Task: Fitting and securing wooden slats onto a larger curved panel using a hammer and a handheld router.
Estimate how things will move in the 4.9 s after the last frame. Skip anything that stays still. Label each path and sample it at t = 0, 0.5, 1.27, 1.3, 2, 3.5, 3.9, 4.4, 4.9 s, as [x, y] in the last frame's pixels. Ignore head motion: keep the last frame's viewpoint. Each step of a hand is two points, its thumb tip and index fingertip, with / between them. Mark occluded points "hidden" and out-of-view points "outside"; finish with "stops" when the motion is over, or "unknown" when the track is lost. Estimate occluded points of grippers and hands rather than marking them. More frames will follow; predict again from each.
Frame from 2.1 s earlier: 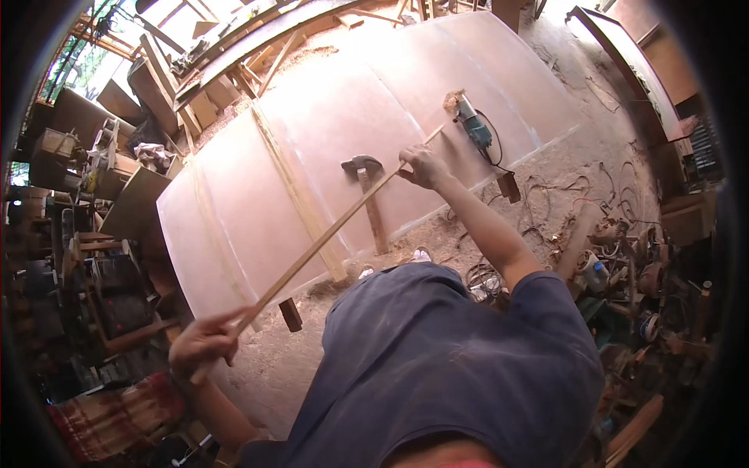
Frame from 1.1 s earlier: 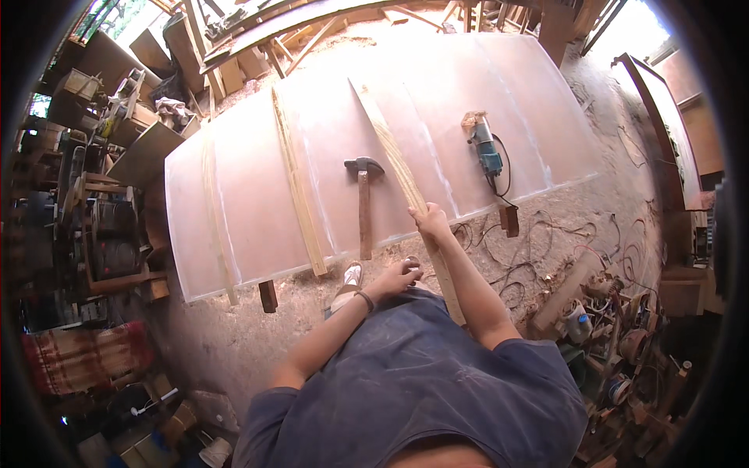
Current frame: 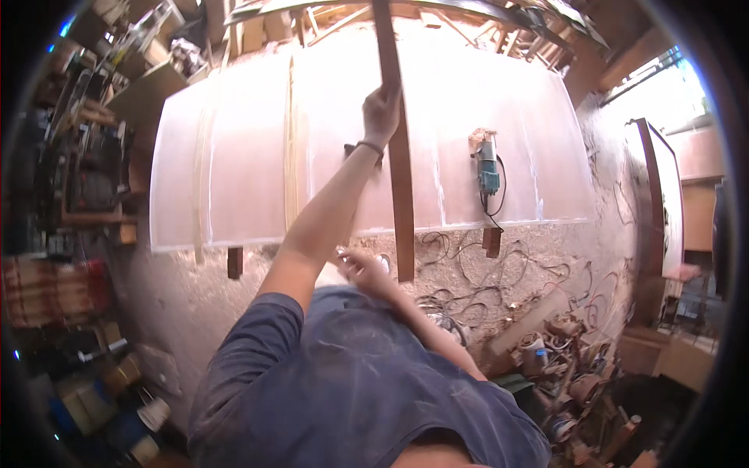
long wooden slat: [396, 117] [390, 137] [382, 147] [382, 152] [379, 155] [380, 133] [381, 134] [384, 133] [398, 138]
claw hammer with wooden handle: [355, 164] [355, 164] [491, 212] [494, 215] [433, 252] [415, 88] [391, 41] [429, 122] [462, 218]
left hand: [400, 82]/[397, 100] [402, 125]/[386, 117] [372, 248]/[369, 247] [384, 249]/[379, 246] [362, 233]/[391, 241] [380, 227]/[384, 238] [380, 232]/[384, 244] [389, 225]/[377, 220] [405, 232]/[401, 235]
right hand: [341, 267]/[340, 258] [318, 252]/[350, 229] [449, 259]/[453, 262] [457, 255]/[461, 260] [431, 271]/[436, 269] [432, 157]/[434, 168] [392, 73]/[397, 82] [442, 172]/[447, 179] [457, 264]/[461, 271]

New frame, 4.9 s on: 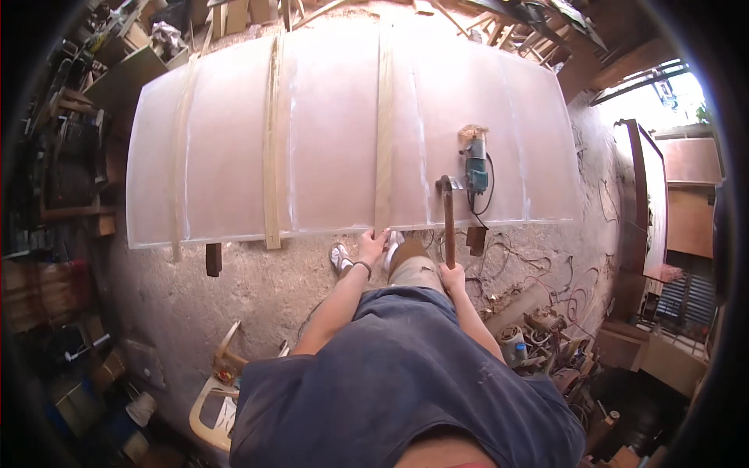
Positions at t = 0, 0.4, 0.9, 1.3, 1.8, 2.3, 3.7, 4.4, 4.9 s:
long wooden slat: [384, 129] [390, 130] [388, 129] [392, 137] [386, 141] [387, 142] [387, 148] [391, 143] [395, 139]
claw hammer with wooden handle: [449, 220] [449, 219] [451, 221] [452, 219] [450, 218] [451, 218] [459, 217] [439, 245] [472, 234]
left hand: [388, 228]/[384, 230] [399, 230]/[398, 233] [395, 224]/[396, 227] [389, 227]/[395, 228] [382, 227]/[385, 228] [384, 227]/[385, 228] [386, 228]/[389, 230] [389, 226]/[392, 229] [382, 206]/[374, 212]
right hand: [440, 261]/[444, 267] [442, 259]/[445, 262] [442, 257]/[445, 260] [441, 259]/[446, 265] [443, 259]/[444, 261] [443, 259]/[444, 261] [445, 248]/[448, 249] [450, 262]/[454, 259] [464, 266]/[468, 265]

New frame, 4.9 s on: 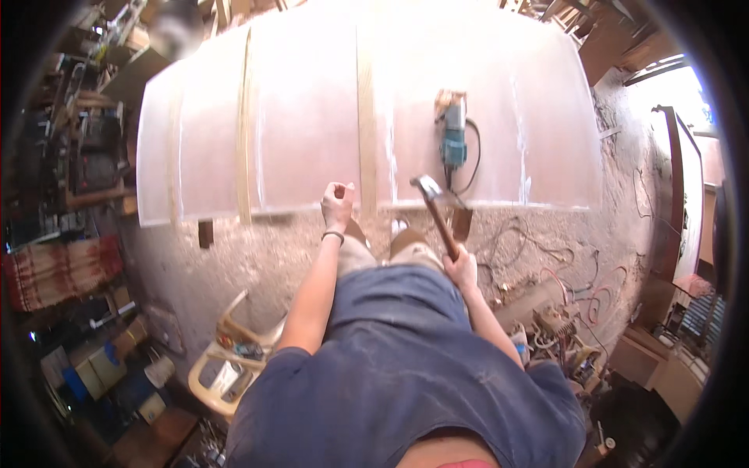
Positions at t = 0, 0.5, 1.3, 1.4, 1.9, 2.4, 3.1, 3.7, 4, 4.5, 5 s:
long wooden slat: [366, 111] [357, 90] [360, 77] [359, 77] [364, 87] stops
claw hammer with wooden handle: [439, 219] [406, 138] outside outside outside outside [510, 187] [506, 203] stops
left hand: [351, 183]/[345, 189] [365, 56]/[345, 39] [370, 56]/[354, 40] [370, 56]/[354, 39] [369, 57]/[352, 42] [376, 53]/[359, 40] [346, 191]/[344, 182] [309, 330]/[313, 332] [267, 342]/[273, 331] [235, 352]/[237, 350] [259, 342]/[259, 337]
right hand: [445, 253]/[451, 252] [416, 217]/[424, 223] [390, 30]/[396, 41] [386, 24]/[393, 35] [372, 22]/[385, 32] [384, 28]/[397, 38] [503, 218]/[503, 234] [441, 206]/[457, 196] [404, 234]/[413, 224] [438, 264]/[442, 265] [400, 316]/[406, 312]

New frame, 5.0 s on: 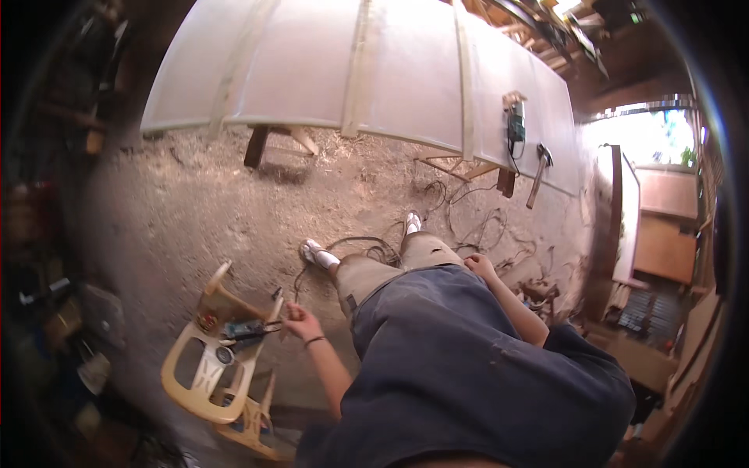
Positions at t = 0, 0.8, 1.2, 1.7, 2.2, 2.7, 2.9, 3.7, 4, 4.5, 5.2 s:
claw hammer with wooden handle: [538, 175] [538, 175] [538, 175] [540, 171] [534, 172] [531, 169] [537, 170] [629, 175] stops
long wooden slat: [267, 326] [347, 318] [370, 305] [433, 96] [514, 70] [560, 100] [575, 121] [588, 123] [592, 124] [619, 118] [620, 120]
left hand: [282, 313]/[284, 306] [290, 292]/[291, 287] [368, 308]/[384, 307] [455, 164]/[447, 169] [510, 111]/[509, 120] [554, 148]/[549, 153] [570, 156]/[560, 144] [659, 178]/[648, 161] [605, 182]/[604, 166] [613, 133]/[617, 127] [614, 132]/[618, 119]
right hand: [464, 259]/[464, 259] [484, 228]/[481, 230] [464, 224]/[461, 223] [511, 199]/[506, 199] [511, 200]/[519, 201] [510, 194]/[508, 196] [525, 199]/[525, 205] [599, 113]/[586, 103] [589, 135]/[575, 127] [609, 117]/[597, 109] [615, 126]/[604, 116]

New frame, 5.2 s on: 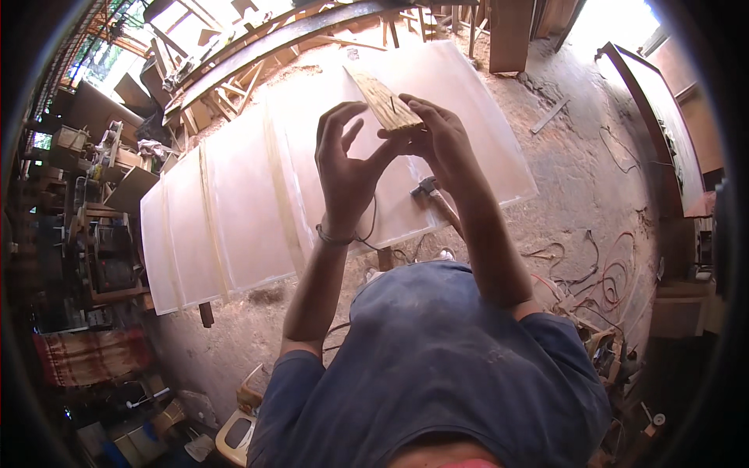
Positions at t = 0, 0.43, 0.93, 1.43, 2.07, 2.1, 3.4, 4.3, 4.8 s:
claw hammer with wooden handle: [441, 206] [441, 206] [441, 206] [441, 206] [440, 190] [439, 192] [433, 234] [471, 200] [476, 196]
long wooden slat: [382, 101] [355, 111] [219, 156] [357, 143] [373, 158] [370, 157] [388, 180] [398, 181] [395, 183]
left hand: [396, 136]/[373, 108] [367, 149]/[337, 103] [152, 180]/[154, 154] [319, 121]/[320, 112] [396, 234]/[401, 241] [393, 232]/[398, 240] [434, 258]/[435, 265] [416, 242]/[418, 242] [414, 242]/[416, 242]
right hand: [416, 103]/[398, 101] [378, 128]/[365, 116] [345, 212]/[342, 168] [462, 252]/[464, 269] [447, 236]/[457, 226] [453, 239]/[464, 227] [487, 244]/[488, 239] [498, 230]/[500, 228] [496, 231]/[498, 230]

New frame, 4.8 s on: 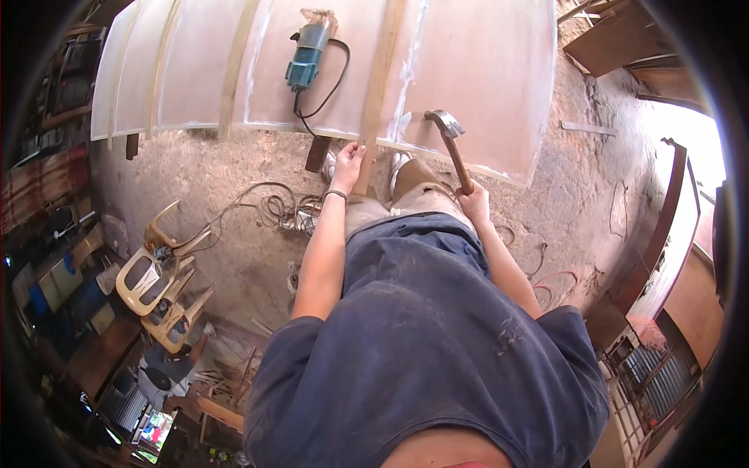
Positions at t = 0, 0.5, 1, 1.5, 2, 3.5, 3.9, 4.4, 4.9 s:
claw hammer with wooden handle: [455, 154] [446, 154] [424, 153] [425, 158] [412, 145] [462, 134] [459, 54] outside outside
long wooden slat: [380, 73] [381, 66] [383, 60] [401, 59] [390, 53] [397, 11] [398, 9] stops
left hand: [364, 145]/[366, 145] [364, 144]/[367, 143] [365, 142]/[369, 141] [382, 140]/[382, 138] [368, 142]/[369, 139] outside stops
right hand: [459, 187]/[461, 187] [458, 188]/[463, 187] [442, 181]/[449, 182] [455, 183]/[461, 183] [450, 162]/[455, 159] [460, 163]/[468, 168] [459, 83]/[468, 92] outside outside

